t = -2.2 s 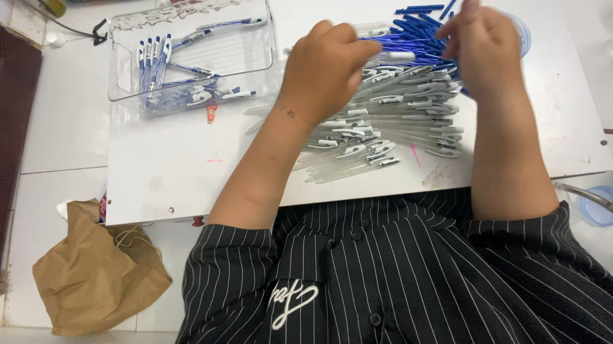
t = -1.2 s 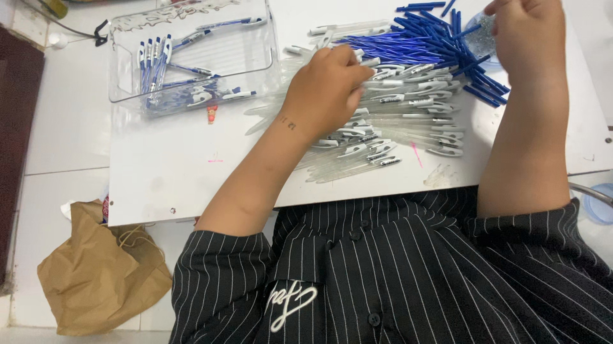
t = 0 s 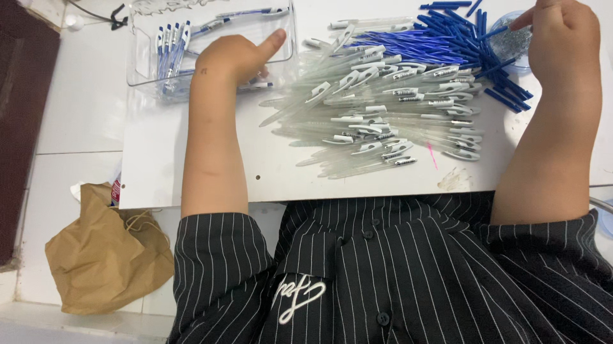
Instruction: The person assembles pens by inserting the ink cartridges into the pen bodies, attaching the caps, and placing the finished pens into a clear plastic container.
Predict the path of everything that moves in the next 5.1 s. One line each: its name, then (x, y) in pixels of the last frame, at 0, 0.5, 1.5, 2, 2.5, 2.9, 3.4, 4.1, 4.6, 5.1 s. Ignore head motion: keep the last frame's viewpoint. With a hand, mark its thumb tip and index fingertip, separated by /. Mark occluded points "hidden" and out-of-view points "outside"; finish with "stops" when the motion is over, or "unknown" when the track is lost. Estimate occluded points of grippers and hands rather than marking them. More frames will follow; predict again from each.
clear pen with white clip: hidden hidden hidden hidden (380, 25) (395, 44) (394, 52) (378, 47) (378, 55) (386, 60)
dark blue pen plunger: hidden hidden hidden hidden outside (439, 27) (472, 19) (513, 8) (502, 30) hidden
left hand: (284, 31)/(264, 82) (278, 19)/(258, 79) outside/(229, 17) unknown
right hand: outside/(511, 30) outside/(512, 41) outside/(489, 29) (402, 62)/(407, 35) (385, 69)/(386, 75) (454, 21)/(444, 14) (442, 31)/(437, 46) outside/(553, 31) (541, 49)/(564, 53) (488, 30)/(534, 57)

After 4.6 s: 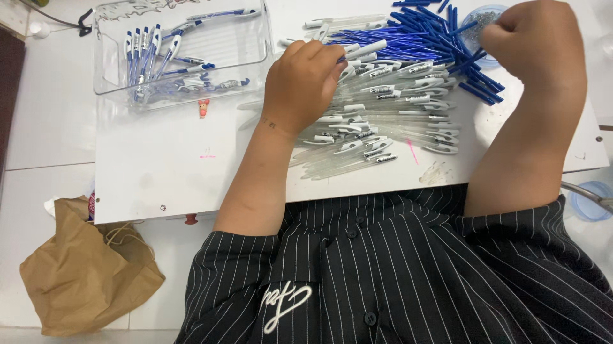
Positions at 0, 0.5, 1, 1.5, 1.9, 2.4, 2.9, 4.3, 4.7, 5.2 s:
clear pen with white clip: (352, 54) (361, 59) (359, 56) (353, 51) (350, 54) (340, 45) (364, 55) (363, 76) hidden hidden
thin blue ink cartridge: hidden hidden (413, 38) (440, 13) hidden hidden hidden hidden hidden hidden
left hand: (339, 64)/(340, 59) (348, 70)/(351, 59) (349, 68)/(353, 57) (346, 64)/(346, 55) (358, 63)/(359, 53) (341, 50)/(335, 70) (363, 65)/(339, 86) (370, 104)/(364, 84) (372, 105)/(364, 84) (370, 95)/(361, 82)
right hand: (507, 43)/(527, 47) (456, 27)/(501, 51) (438, 31)/(434, 48) outside/(504, 25) (435, 25)/(432, 48) (434, 31)/(430, 49) (376, 69)/(385, 67) (483, 21)/(486, 8) (465, 30)/(453, 24) (447, 28)/(447, 22)

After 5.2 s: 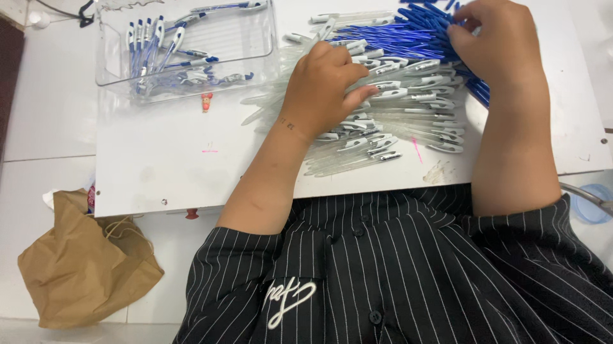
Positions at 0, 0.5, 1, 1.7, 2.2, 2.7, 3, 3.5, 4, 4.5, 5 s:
clear pen with white clip: hidden hidden hidden hidden (366, 40) (354, 26) (348, 21) (371, 49) (367, 52) (351, 53) (362, 48)
dark blue pen plunger: hidden hidden hidden hidden hidden hidden hidden (402, 35) (416, 32) (483, 45) hidden
left hand: (375, 92)/(366, 79) (216, 19)/(182, 11) (195, 64)/(166, 56) (219, 37)/(209, 25) (352, 60)/(361, 32) (373, 44)/(376, 19) (349, 32)/outside (360, 61)/(362, 74) (359, 62)/(360, 70) (344, 60)/(345, 61) (357, 54)/(354, 67)
right hand: (454, 26)/(454, 20) (478, 13)/(475, 23) (469, 19)/(466, 31) (455, 23)/(452, 26) (392, 49)/(399, 24) (378, 58)/(384, 53) (389, 45)/(388, 37) (413, 30)/(407, 40) (444, 14)/(448, 43) (512, 29)/(538, 30) (436, 25)/(451, 44)

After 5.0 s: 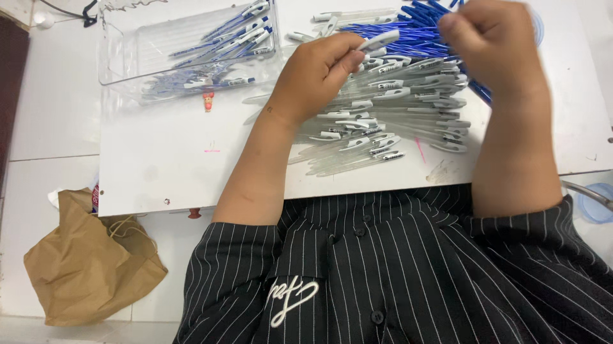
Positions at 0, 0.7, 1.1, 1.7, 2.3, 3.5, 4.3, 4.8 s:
clear pen with white clip: (366, 46) (372, 55) (363, 45) (330, 27) (345, 34) (347, 46) hidden hidden
thin blue ink cartridge: hidden hidden (400, 46) (418, 11) (409, 27) hidden hidden hidden
left hand: (360, 52)/(358, 65) (355, 43)/(372, 52) (353, 48)/(359, 41) (325, 36)/(328, 26) (337, 41)/(344, 34) (339, 51)/(346, 39) (361, 164)/(360, 159) (360, 162)/(357, 159)
right hand: (441, 22)/(456, 42) (399, 32)/(390, 56) (406, 35)/(405, 45) outside/(461, 8) (433, 15)/(432, 24) (440, 53)/(438, 61) (433, 119)/(437, 120) (435, 119)/(440, 117)

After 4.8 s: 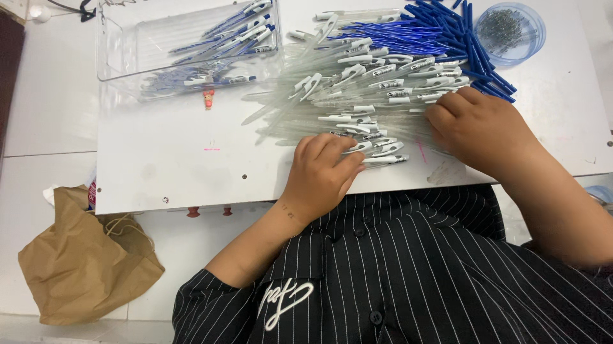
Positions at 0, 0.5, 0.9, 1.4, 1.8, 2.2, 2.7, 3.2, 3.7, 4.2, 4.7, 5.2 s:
clear pen with white clip: hidden hidden hidden hidden hidden hidden hidden outside (376, 56) (364, 55) (357, 45) (353, 45)
left hand: (361, 162)/(359, 159) (360, 162)/(362, 158) (348, 148)/(348, 141) (295, 127)/(293, 118) (299, 135)/(294, 115) (280, 119)/(272, 102) (241, 39)/(228, 26) outside/(212, 7) (371, 69)/(390, 22) (348, 66)/(363, 49) (342, 57)/(356, 44) (340, 55)/(353, 42)
right hand: (436, 120)/(441, 118) (457, 125)/(445, 119) (517, 43)/(516, 40) (529, 22)/(532, 25) (534, 40)/(536, 43) (544, 50)/(544, 53) (539, 52)/(536, 55) (547, 43)/(544, 45) (395, 52)/(392, 47) (398, 48)/(401, 55) (445, 12)/(447, 53) outside/(481, 39)

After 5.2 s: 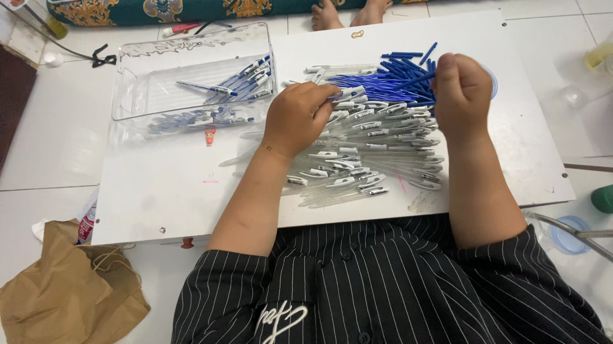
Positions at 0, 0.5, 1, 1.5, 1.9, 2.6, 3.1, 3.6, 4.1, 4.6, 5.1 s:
clear pen with white clip: (339, 95) (333, 95) (337, 95) (336, 95) (343, 103) (340, 99) (352, 99) (351, 104) (343, 105) hidden hidden
dark blue pen plunger: (421, 77) (443, 89) hidden hidden hidden hidden hidden hidden hidden hidden hidden
thin blue ink cartridge: hidden hidden hidden hidden (424, 79) (399, 81) hidden hidden hidden hidden hidden
left hand: (328, 102)/(338, 92) (323, 108)/(334, 98) (329, 112)/(338, 104) (332, 111)/(343, 104) (329, 109)/(341, 103) (326, 106)/(337, 98) (345, 97)/(361, 101) (343, 92)/(359, 100) (333, 107)/(348, 92) (346, 123)/(350, 104) (278, 58)/(273, 46)
right hand: (449, 54)/(445, 92) (469, 82)/(487, 90) (429, 77)/(458, 100) (393, 95)/(393, 102) (462, 60)/(459, 81) (435, 69)/(448, 92) (373, 93)/(364, 109) (371, 97)/(369, 114) (465, 48)/(455, 60) (469, 56)/(474, 77) (495, 49)/(508, 80)

